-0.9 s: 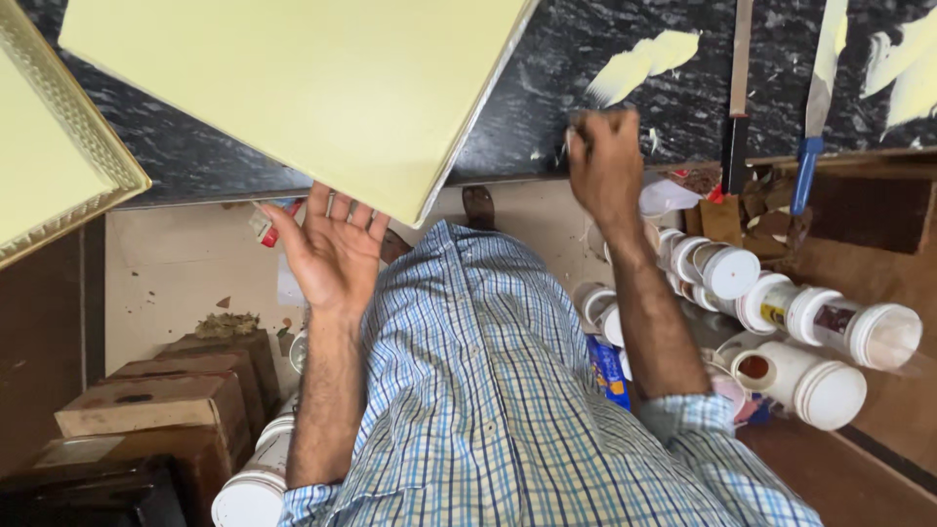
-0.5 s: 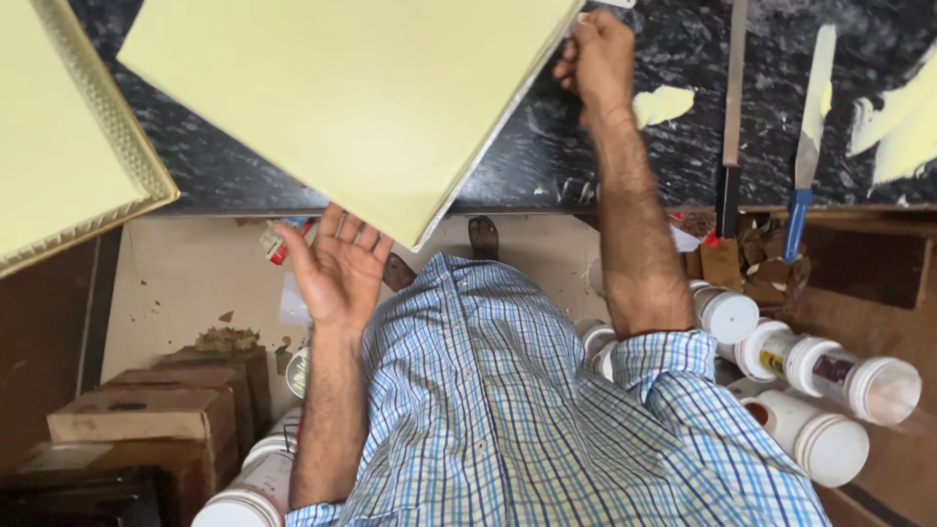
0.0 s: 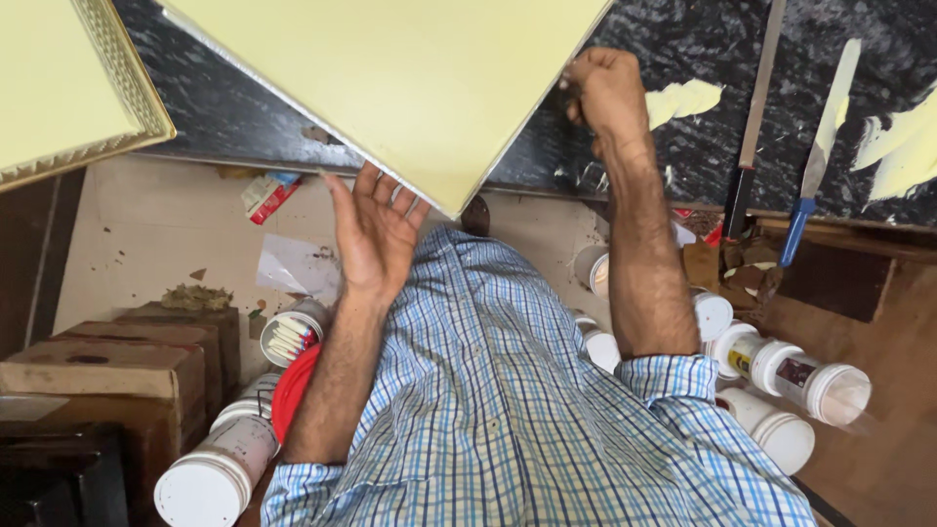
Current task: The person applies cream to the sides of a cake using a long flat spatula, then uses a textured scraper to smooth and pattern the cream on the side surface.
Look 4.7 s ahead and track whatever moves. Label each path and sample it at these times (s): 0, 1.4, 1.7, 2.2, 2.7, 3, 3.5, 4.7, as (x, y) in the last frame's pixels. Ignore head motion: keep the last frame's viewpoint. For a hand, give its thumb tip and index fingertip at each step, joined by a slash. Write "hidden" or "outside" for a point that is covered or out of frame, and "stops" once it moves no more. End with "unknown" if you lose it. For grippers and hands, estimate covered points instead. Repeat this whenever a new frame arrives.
large square cream-frosted cake on board: (403, 37) (458, 67) (438, 78) (356, 126) stops
grey wiping cloth: (319, 135) (319, 135) (244, 197) (283, 314) (180, 234) (220, 184) (235, 166) (228, 157)
left hand: (325, 178)/(392, 151) (318, 63)/(297, 45) (220, 172)/(239, 148) (293, 272)/(281, 255) (266, 204)/(272, 152) (297, 180)/(308, 130) (320, 183)/(321, 129) (309, 210)/(314, 136)
right hand: (572, 66)/(571, 84) (543, 230)/(547, 217) (496, 230)/(482, 210) (345, 316)/(310, 272) (377, 220)/(329, 176) (357, 217)/(336, 183) (341, 168)/(339, 177) (500, 226)/(496, 233)

